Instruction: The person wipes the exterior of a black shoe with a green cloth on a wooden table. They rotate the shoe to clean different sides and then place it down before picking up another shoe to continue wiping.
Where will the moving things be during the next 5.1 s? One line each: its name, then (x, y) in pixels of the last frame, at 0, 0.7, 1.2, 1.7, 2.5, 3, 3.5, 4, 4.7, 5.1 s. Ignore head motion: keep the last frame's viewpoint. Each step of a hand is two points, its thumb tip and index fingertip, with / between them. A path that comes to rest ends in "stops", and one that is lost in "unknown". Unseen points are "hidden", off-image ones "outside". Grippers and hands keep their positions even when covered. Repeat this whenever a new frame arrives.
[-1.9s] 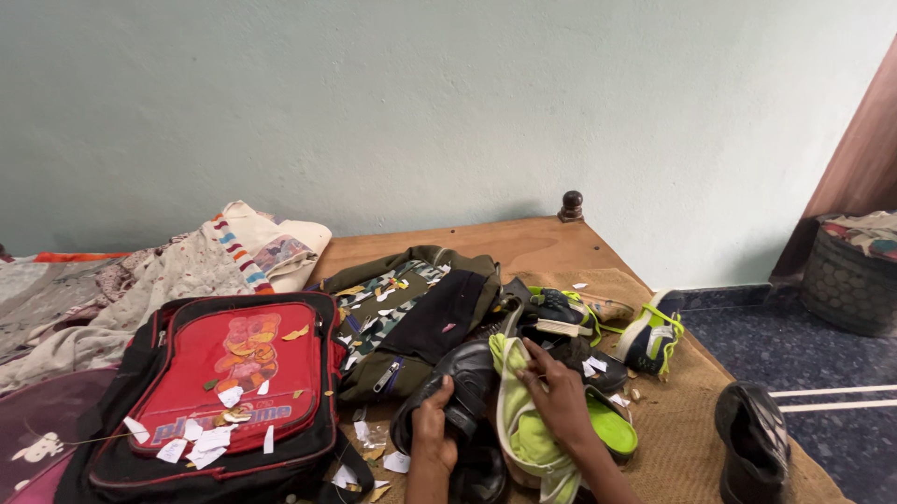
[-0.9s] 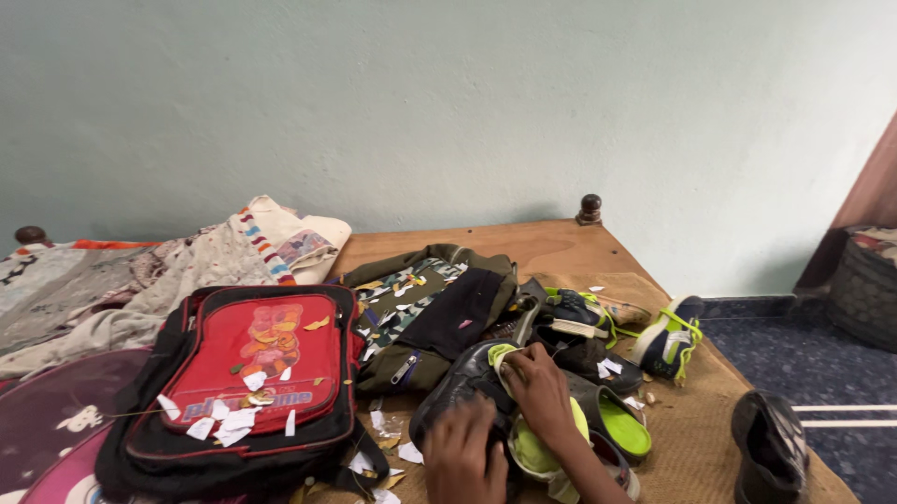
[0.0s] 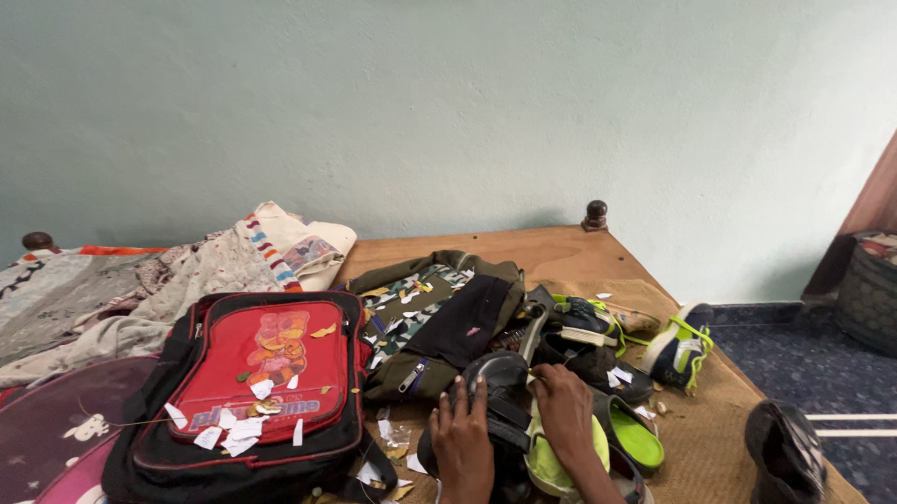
black leather shoe: (488, 403) (486, 401) (486, 410) (459, 399) (464, 411) (470, 419) (470, 400) (473, 388) (485, 386) (475, 385)
lime green cloth: (561, 445) (556, 440) (552, 434) (552, 432) (547, 413) (553, 422) (576, 482) (527, 469) (518, 461) (528, 449)
left hand: (467, 419)/(477, 378) (475, 413)/(475, 378) (466, 411)/(466, 374) (441, 401)/(442, 383) (448, 410)/(449, 393) (451, 409)/(450, 395) (443, 411)/(442, 396) (456, 402)/(454, 392) (471, 401)/(456, 381) (475, 399)/(459, 376)
right hand: (535, 379)/(536, 373) (522, 387)/(507, 377) (500, 373)/(483, 360) (505, 432)/(474, 396) (497, 416)/(464, 382) (487, 387)/(460, 352) (522, 451)/(489, 423) (488, 400)/(490, 383) (521, 421)/(516, 403) (478, 362)/(473, 352)

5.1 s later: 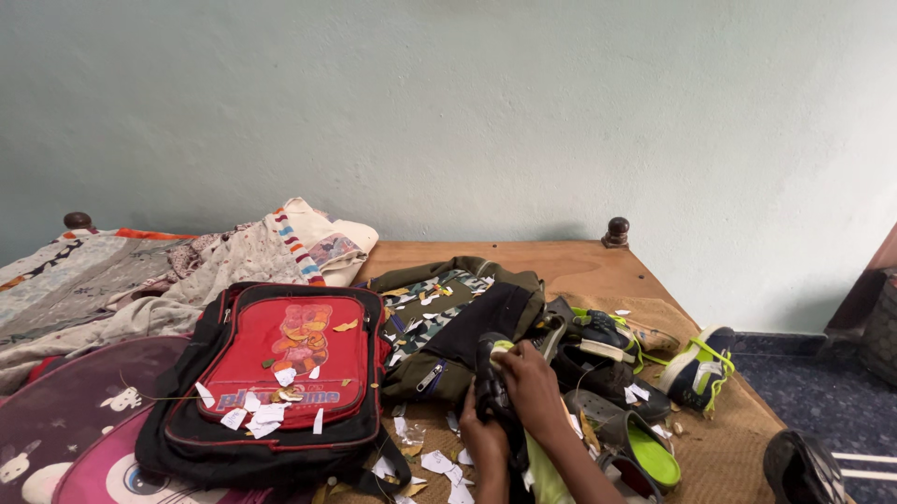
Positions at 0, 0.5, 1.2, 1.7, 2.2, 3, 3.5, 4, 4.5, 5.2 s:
black leather shoe: (493, 389) (501, 379) (508, 389) (502, 393) (541, 384) (505, 373) (517, 382) (531, 391) stops
lime green cloth: (547, 455) (559, 450) (548, 437) (546, 459) (546, 408) (587, 461) (566, 477) (566, 473) (567, 481) (561, 472)
left hand: (493, 403)/(478, 379) (482, 395)/(490, 382) (504, 415)/(490, 369) (500, 408)/(481, 385) (510, 408)/(505, 382) (504, 414)/(475, 376) (512, 407)/(481, 374) (512, 396)/(539, 345) (511, 379)/(519, 357) (525, 403)/(513, 376)
right hand: (502, 366)/(497, 355) (504, 437)/(498, 426) (514, 359)/(506, 346) (510, 386)/(506, 377) (545, 428)/(535, 405) (515, 415)/(524, 379) (541, 390)/(545, 390) (544, 393)/(546, 392) (546, 394)/(544, 387) (542, 392)/(541, 387)

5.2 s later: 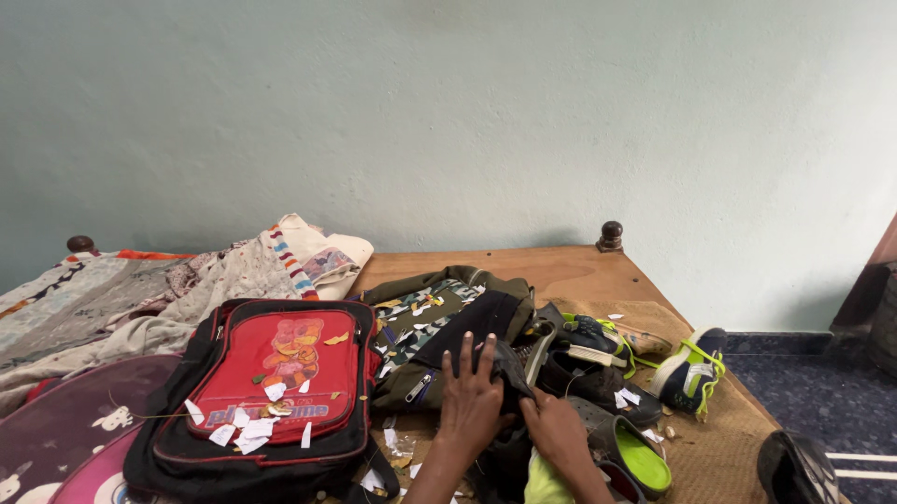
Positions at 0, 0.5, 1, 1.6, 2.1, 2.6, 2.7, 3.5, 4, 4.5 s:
black leather shoe: (509, 396) (504, 401) (548, 352) (472, 353) (467, 355) (463, 362) (454, 380) (436, 397) (508, 372) (538, 380)
lime green cloth: (545, 479) (550, 481) (545, 479) (544, 448) (494, 494) (523, 470) (546, 447) (570, 436) (544, 451) (575, 453)
left hand: (506, 410)/(494, 383) (485, 374)/(477, 367) (550, 393)/(508, 356) (460, 352)/(452, 338) (472, 381)/(469, 375) (450, 384)/(453, 383) (448, 382)/(450, 378) (427, 376)/(413, 361) (499, 428)/(450, 338) (504, 377)/(509, 332)
right hand: (525, 399)/(525, 393) (533, 404)/(531, 399) (580, 398)/(588, 368) (542, 363)/(561, 353) (479, 438)/(476, 398) (509, 414)/(489, 402) (556, 375)/(548, 356) (589, 441)/(599, 418) (531, 431)/(538, 409) (550, 462)/(541, 412)

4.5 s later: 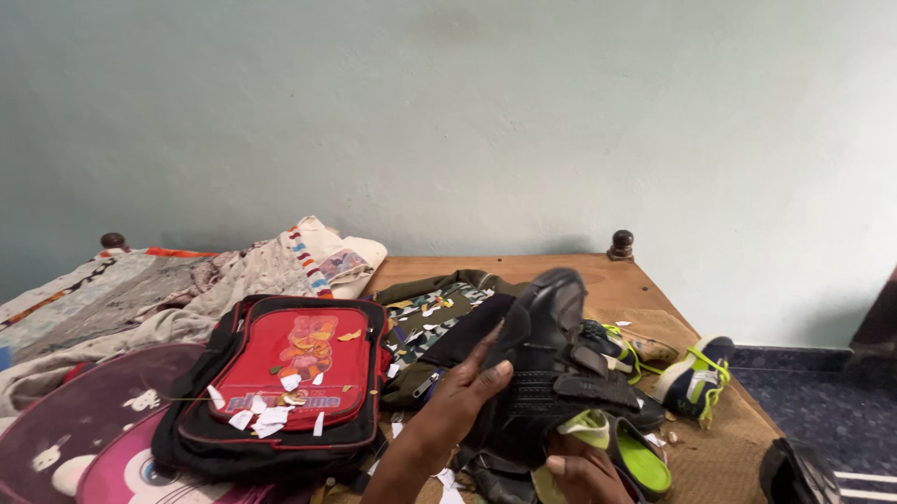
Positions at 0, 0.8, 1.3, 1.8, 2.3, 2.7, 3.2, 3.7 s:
black leather shoe: (542, 370) (509, 368) (462, 341) (469, 355) (505, 396) (492, 378) (531, 373) (511, 382)
lime green cloth: (577, 445) (510, 452) (609, 406) (634, 351) (531, 371) (510, 369) (564, 388) (546, 409)
left hand: (510, 364)/(517, 327) (495, 340)/(500, 345) (433, 317)/(450, 328) (447, 329)/(452, 331) (509, 370)/(501, 352) (499, 365)/(485, 346) (528, 401)/(507, 366) (474, 394)/(506, 386)
right hand: (554, 452)/(546, 407) (510, 429)/(497, 409) (626, 380)/(635, 345) (670, 320)/(662, 311) (538, 334)/(543, 311) (516, 370)/(516, 338) (570, 365)/(572, 328) (567, 385)/(551, 368)

